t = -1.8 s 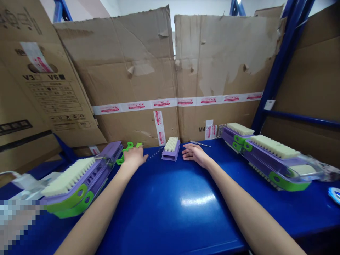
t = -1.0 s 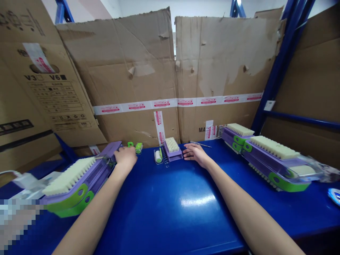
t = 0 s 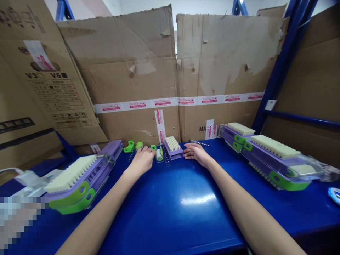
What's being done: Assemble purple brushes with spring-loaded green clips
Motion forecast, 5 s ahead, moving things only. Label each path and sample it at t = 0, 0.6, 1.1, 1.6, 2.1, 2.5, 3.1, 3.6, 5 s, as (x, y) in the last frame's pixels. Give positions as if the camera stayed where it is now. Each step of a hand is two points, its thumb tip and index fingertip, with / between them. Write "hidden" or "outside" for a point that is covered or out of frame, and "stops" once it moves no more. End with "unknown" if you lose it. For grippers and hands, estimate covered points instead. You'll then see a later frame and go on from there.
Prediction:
green U-shaped clip: (153, 148) (152, 149) (151, 149) (147, 144) (169, 146) (175, 148) (191, 145) (192, 146) (194, 145)
small white roller in clear holder: (159, 155) (161, 154) (158, 155) (151, 158) (151, 158) (151, 158) (151, 158) (146, 157) (146, 156)
flat green slotted plate: (161, 152) (163, 150) (161, 151) (156, 153) (156, 153) (156, 153) (156, 153) (147, 154) (146, 154)
long metal coil spring: (167, 161) (167, 161) (167, 161) (167, 161) hidden hidden hidden (142, 168) (141, 164)
left hand: (150, 157)/(154, 157) (154, 159)/(154, 156) (149, 162)/(154, 157) (147, 156)/(153, 151) (169, 159)/(172, 154) (175, 163)/(180, 159) (175, 170)/(174, 171) (166, 161)/(162, 160) (175, 155)/(170, 141)
right hand: (186, 146)/(184, 146) (176, 155)/(175, 145) (181, 152)/(179, 143) (179, 153)/(180, 141) (182, 145)/(180, 149) (177, 142)/(173, 142) (188, 142)/(190, 138) (189, 143)/(191, 140) (192, 141)/(197, 138)

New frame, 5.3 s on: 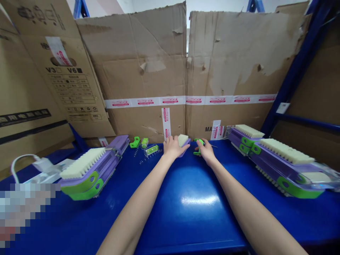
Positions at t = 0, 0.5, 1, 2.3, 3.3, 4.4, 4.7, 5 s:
purple brush with white bristles: (183, 143) (182, 144) (181, 149) (175, 148) (185, 151) (181, 148) (184, 149) (185, 149)
green U-shaped clip: (199, 145) (200, 144) (196, 146) (184, 143) (192, 144) (190, 142) (196, 148) (196, 147)
left hand: (188, 146)/(177, 138) (178, 153)/(177, 137) (180, 159)/(173, 140) (181, 156)/(183, 145) (187, 161)/(187, 139) (185, 156)/(180, 139) (180, 160)/(180, 145) (184, 160)/(181, 146)
right hand: (196, 141)/(199, 138) (199, 139)/(199, 139) (195, 142)/(195, 141) (182, 147)/(182, 136) (190, 140)/(183, 141) (184, 143)/(186, 138) (194, 141)/(194, 141) (194, 142)/(196, 140)

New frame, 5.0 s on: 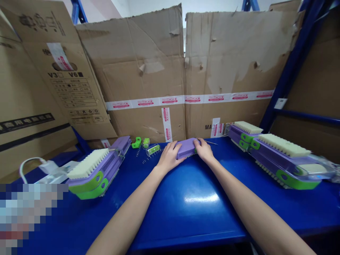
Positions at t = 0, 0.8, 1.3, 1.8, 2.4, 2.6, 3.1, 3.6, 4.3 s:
purple brush with white bristles: (186, 147) (181, 142) stops
small white roller in clear holder: (154, 152) (154, 152) (154, 152) (154, 152) (154, 152) (154, 152) (157, 148) (159, 148) (161, 149)
flat green slotted plate: (154, 149) (154, 149) (154, 149) (156, 148) (150, 139) (149, 142) hidden hidden hidden
left hand: (185, 158)/(183, 144) (178, 153)/(177, 143) (173, 150)/(172, 140) (156, 147)/(153, 148) (149, 140)/(148, 141) (147, 143)/(148, 142) (161, 147)/(155, 146) (162, 148)/(156, 148) (165, 148)/(159, 144)
right hand: (195, 140)/(196, 139) (185, 148)/(185, 136) (183, 150)/(187, 139) (185, 148)/(187, 139) (185, 148)/(187, 139) unknown

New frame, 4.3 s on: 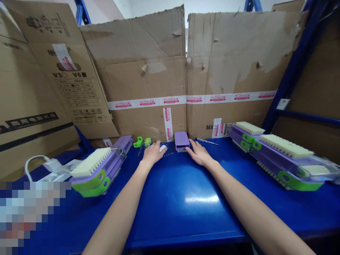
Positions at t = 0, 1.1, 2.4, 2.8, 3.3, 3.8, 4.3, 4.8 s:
flat green slotted plate: hidden (153, 142) (180, 161) (180, 161) (180, 161) (180, 161) (180, 161) (181, 159)
long metal coil spring: (166, 155) (166, 155) (176, 156) (178, 154) (180, 150) (183, 147) (191, 146) (195, 143)
left hand: (166, 148)/(160, 143) (150, 143)/(153, 139) (170, 157)/(172, 151) (173, 158)/(176, 153) (178, 156)/(178, 150) (182, 150)/(180, 148) (186, 152)/(185, 151) (184, 162)/(179, 157)
right hand: (187, 147)/(188, 140) (187, 147)/(189, 139) (187, 144)/(186, 137) (183, 151)/(182, 138) (188, 147)/(185, 146) (195, 139)/(193, 140) (184, 148)/(183, 146) (186, 144)/(185, 143)

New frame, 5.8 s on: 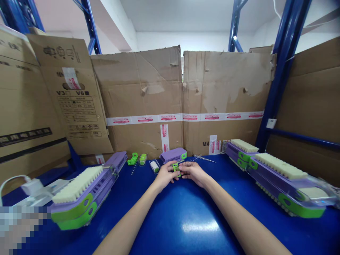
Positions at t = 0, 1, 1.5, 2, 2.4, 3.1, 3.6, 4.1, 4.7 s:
long metal coil spring: (190, 160) (189, 162) (188, 161) (187, 163) (186, 169) (187, 166) (185, 162) (185, 165) (186, 161)
right hand: (178, 168)/(180, 167) (177, 172)/(178, 167) (178, 173)/(178, 169) (178, 175)/(177, 170) (179, 174)/(175, 168) (178, 174)/(175, 171) (179, 173)/(178, 174) (178, 172)/(177, 172) (178, 170)/(179, 167)

